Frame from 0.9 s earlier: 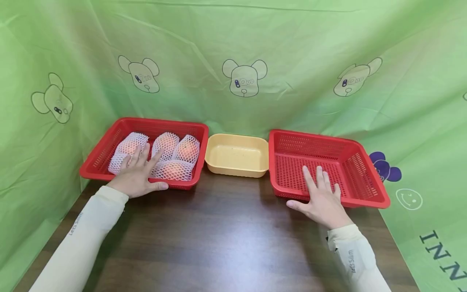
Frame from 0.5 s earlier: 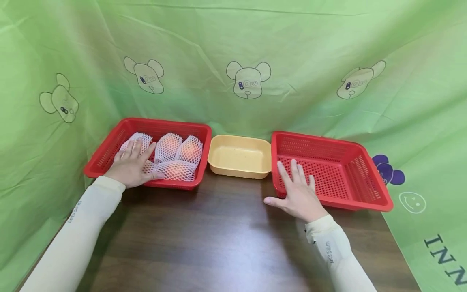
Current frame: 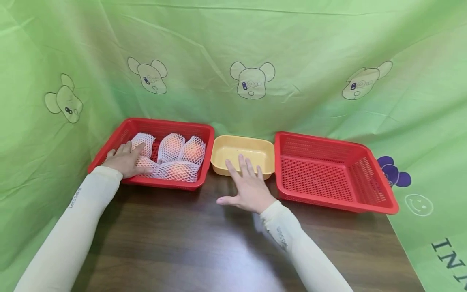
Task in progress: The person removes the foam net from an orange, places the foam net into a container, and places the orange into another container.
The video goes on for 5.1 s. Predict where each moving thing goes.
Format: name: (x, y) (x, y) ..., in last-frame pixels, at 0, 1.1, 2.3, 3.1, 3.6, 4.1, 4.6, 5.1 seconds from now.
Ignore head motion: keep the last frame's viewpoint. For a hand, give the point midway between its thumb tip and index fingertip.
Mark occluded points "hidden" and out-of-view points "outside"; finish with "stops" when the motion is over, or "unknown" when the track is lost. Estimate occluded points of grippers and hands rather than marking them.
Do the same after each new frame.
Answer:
orange: (143, 166) (143, 166) (133, 149) (156, 164) (203, 195) (230, 221) (222, 221) (222, 219)
white foam net: (144, 167) (148, 165) (141, 148) (165, 162) (209, 193) (235, 221) (226, 220) (225, 219)
left hand: (150, 157) (142, 164) (138, 146) (163, 164) (207, 196) (234, 226) (227, 221) (225, 220)
right hand: (226, 180) (195, 167) (195, 167) (201, 171) (237, 195) (250, 224) (230, 233) (241, 228)

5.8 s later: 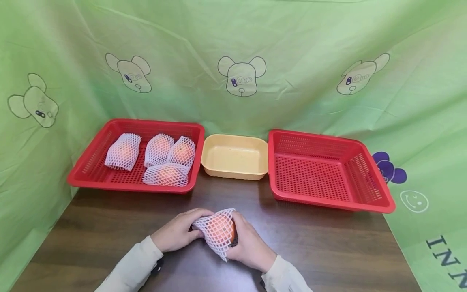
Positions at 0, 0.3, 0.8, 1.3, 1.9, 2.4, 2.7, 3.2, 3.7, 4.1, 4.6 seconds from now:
orange: (222, 230) (236, 231) (244, 234) (246, 235) (249, 235) (264, 235) (284, 244) (322, 219) (306, 154) (285, 157) (283, 155)
white foam net: (216, 231) (216, 225) (214, 170) (220, 153) stops
left hand: (214, 226) (213, 213) (222, 150) (233, 135) (240, 134) (287, 162) unknown
right hand: (228, 236) (240, 234) (249, 236) (251, 236) (254, 236) (270, 237) (289, 246) (328, 222) (312, 154) (292, 155) (289, 153)

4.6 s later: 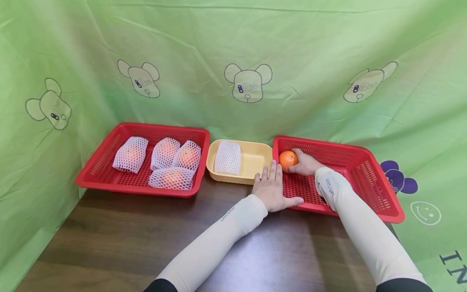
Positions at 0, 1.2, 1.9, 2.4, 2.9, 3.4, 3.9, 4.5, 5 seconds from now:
orange: (132, 155) (132, 155) (132, 155) (132, 155) (132, 155) (132, 155) (130, 155) (138, 150) (132, 144)
left hand: (296, 182) (272, 221) (209, 205) (182, 195) (156, 183) (150, 178) (131, 149) (142, 149) (132, 141)
right hand: (294, 159) (303, 207) (250, 206) (215, 197) (193, 183) (189, 176) stops

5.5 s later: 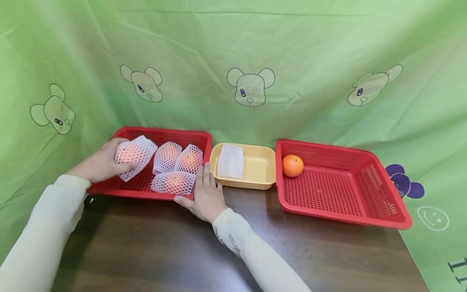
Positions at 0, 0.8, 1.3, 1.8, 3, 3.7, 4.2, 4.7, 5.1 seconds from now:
orange: (130, 157) (190, 218) (233, 246) (230, 243) (240, 243) (257, 245) (256, 250) stops
white foam net: (136, 157) (196, 218) (236, 245) (232, 244) (238, 246) (237, 178) (254, 165) (259, 168) (260, 169)
left hand: (135, 153) (199, 218) (241, 247) (232, 244) (231, 236) (235, 162) (262, 149) (271, 149) (259, 178)
right hand: (191, 183) (234, 224) (241, 255) (246, 250) (245, 251) (259, 248) (258, 252) stops

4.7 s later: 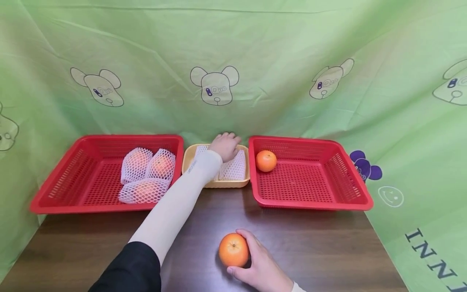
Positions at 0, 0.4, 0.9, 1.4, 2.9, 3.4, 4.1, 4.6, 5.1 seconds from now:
orange: (234, 251) (234, 250) (250, 249) (275, 259) (288, 160) (284, 163) stops
left hand: (244, 147) (234, 176) (260, 157) unknown
right hand: (236, 251) (236, 252) (253, 250) (278, 260) (296, 157) (291, 160) (295, 155) (306, 165) (285, 205)

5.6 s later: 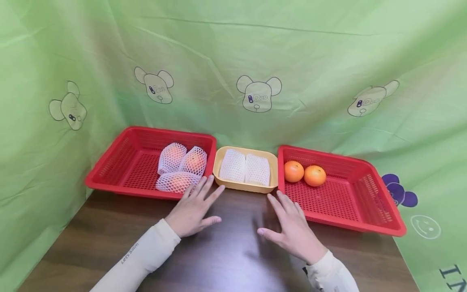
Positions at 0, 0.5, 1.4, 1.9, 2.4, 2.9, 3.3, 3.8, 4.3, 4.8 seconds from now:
orange: (173, 155) (173, 155) (173, 155) (177, 154) (175, 152) (153, 141) (152, 149) (166, 191) (220, 237) (224, 242)
white foam net: (171, 158) (171, 158) (171, 158) (176, 157) (174, 156) (153, 147) (154, 155) (169, 196) (222, 239) (223, 244)
left hand: (226, 205) (198, 193) (169, 151) (176, 149) (177, 150) (156, 139) (158, 148) (173, 192) (226, 240) (228, 242)
right hand: (268, 213) (224, 196) (198, 183) stops

